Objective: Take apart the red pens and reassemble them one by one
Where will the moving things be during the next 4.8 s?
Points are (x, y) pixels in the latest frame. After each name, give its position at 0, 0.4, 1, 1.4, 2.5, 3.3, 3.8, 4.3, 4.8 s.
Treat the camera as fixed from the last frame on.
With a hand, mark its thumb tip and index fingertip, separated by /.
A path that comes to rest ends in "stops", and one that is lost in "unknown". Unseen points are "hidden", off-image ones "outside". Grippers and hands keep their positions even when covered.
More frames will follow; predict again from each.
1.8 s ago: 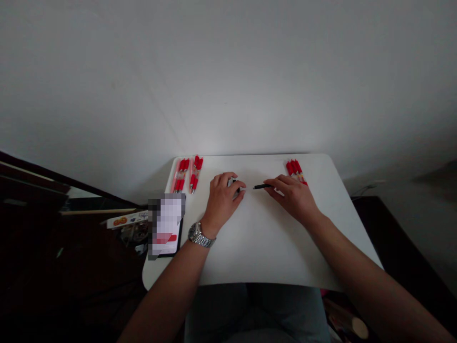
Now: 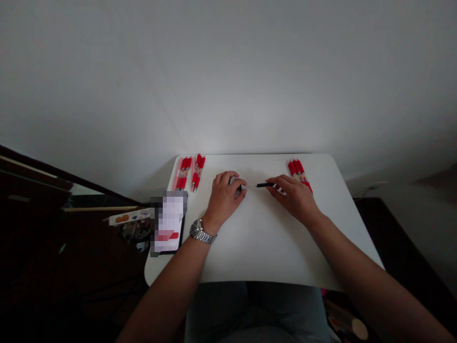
clear pen barrel with black clip: (264, 185) (264, 185) (261, 186) (262, 186) (261, 187) (262, 186) (262, 186) (255, 190) (256, 191)
left hand: (245, 189)/(247, 185) (232, 177)/(234, 174) (228, 205)/(231, 201) (227, 192)/(229, 187) (215, 209)/(215, 200) (223, 181)/(227, 182) (226, 175)/(229, 175) (223, 174)/(226, 175) (228, 174)/(227, 178)

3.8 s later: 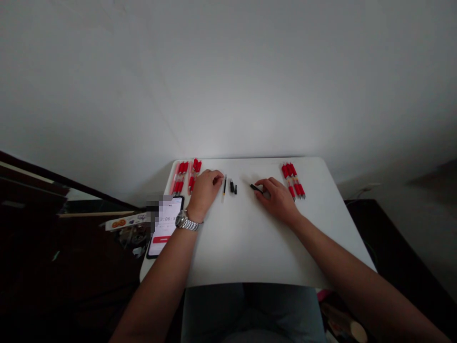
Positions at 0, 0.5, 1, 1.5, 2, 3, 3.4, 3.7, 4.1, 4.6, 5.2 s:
left hand: (221, 178)/(225, 178) (218, 177)/(222, 178) (223, 178)/(223, 181) (223, 177)/(223, 182) (219, 179)/(221, 180) (219, 181)/(220, 182) (227, 179)/(228, 179) (232, 183)/(234, 181) (237, 186)/(239, 185) (239, 188)/(241, 185) (236, 187)/(238, 181)
right hand: (257, 192)/(256, 185) (257, 192)/(256, 187) (262, 186)/(262, 186) (265, 185)/(265, 187) (261, 187)/(261, 189) (256, 194)/(256, 191) (259, 192)/(258, 190) (260, 190)/(259, 188) (259, 192)/(258, 189) (257, 193)/(254, 189) (258, 191)/(258, 187)

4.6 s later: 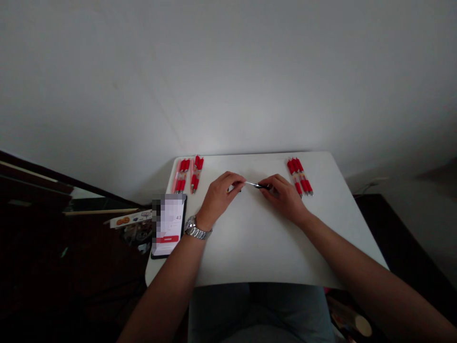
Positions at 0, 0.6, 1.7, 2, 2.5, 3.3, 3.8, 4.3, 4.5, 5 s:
clear pen barrel with black clip: (261, 186) (263, 183) (265, 182) (265, 182) (263, 185) (263, 186) (263, 187) (262, 184) (264, 183) (268, 180)
small black pen plunger: hidden hidden (241, 185) (242, 185) (239, 174) (245, 180) (247, 182) hidden hidden hidden
left hand: (244, 185)/(245, 182) (240, 184)/(242, 178) (239, 188)/(240, 185) (239, 187)/(240, 185) (236, 178)/(236, 177) (241, 181)/(244, 180) (243, 184)/(245, 181) (240, 181)/(244, 179) (237, 179)/(240, 176) (227, 178)/(232, 174)
right hand: (262, 190)/(258, 186) (264, 188)/(264, 184) (264, 187)/(266, 183) (264, 187)/(266, 184) (264, 189)/(264, 186) (264, 189)/(263, 187) (263, 191)/(262, 187) (263, 189)/(264, 185) (264, 188)/(265, 184) (267, 185)/(271, 181)

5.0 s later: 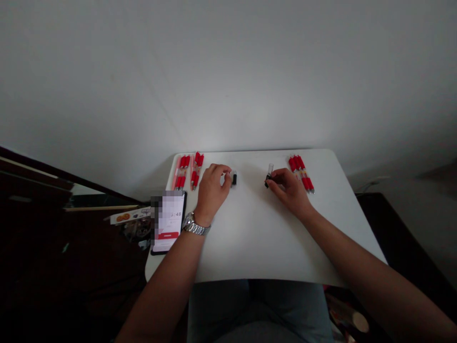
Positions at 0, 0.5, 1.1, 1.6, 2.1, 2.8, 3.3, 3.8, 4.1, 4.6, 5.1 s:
clear pen barrel with black clip: (268, 177) (268, 177) (269, 177) (269, 177) (268, 178) (263, 186) stops
thin black ink refill: hidden (229, 179) (224, 179) (223, 175) (227, 166) (228, 167) (232, 169) (243, 176) (244, 177) (246, 177) (250, 176)
left hand: (227, 175)/(232, 171) (224, 176)/(227, 174) (224, 178)/(226, 178) (222, 175)/(222, 177) (226, 169)/(227, 163) (225, 165)/(224, 167) (230, 167)/(229, 169) (245, 178)/(244, 176) (246, 179)/(245, 177) (247, 180)/(247, 178) (243, 176)/(242, 171)
right hand: (267, 183)/(271, 179) (267, 182)/(271, 179) (267, 182)/(271, 179) (268, 182)/(271, 179) (267, 183)/(271, 180) (264, 190)/(265, 187) stops

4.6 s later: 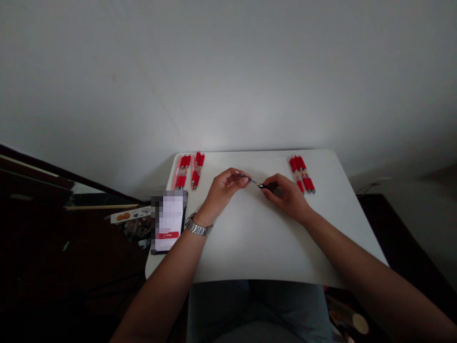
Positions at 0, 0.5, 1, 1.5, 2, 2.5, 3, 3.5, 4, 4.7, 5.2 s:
thin black ink refill: (246, 177) (251, 176) (253, 172) (253, 171) (254, 171) (253, 171) (253, 172) (251, 174) (250, 177) stops
left hand: (248, 181)/(248, 178) (244, 176)/(243, 172) (230, 172)/(231, 171) (230, 182)/(233, 177) (232, 185)/(235, 179) (230, 180)/(232, 179) (228, 176)/(231, 176) (230, 170)/(234, 167) stops

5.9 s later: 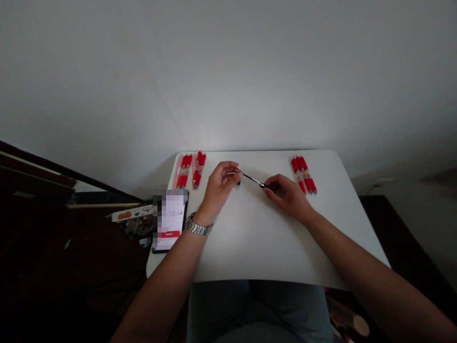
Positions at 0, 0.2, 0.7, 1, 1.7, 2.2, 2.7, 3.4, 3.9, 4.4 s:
black pen grip section: (239, 181) (239, 181) (239, 181) (239, 177) (237, 175) (227, 166) (226, 164) (227, 164) (236, 169) (244, 174)
left hand: (242, 175)/(238, 166) (242, 175)/(237, 166) (237, 178)/(237, 172) (240, 182)/(239, 174) (236, 178)/(241, 171) (229, 167)/(227, 165) (226, 166)/(223, 163) (227, 166)/(225, 163) (237, 170)/(235, 167) (245, 176)/(242, 172)

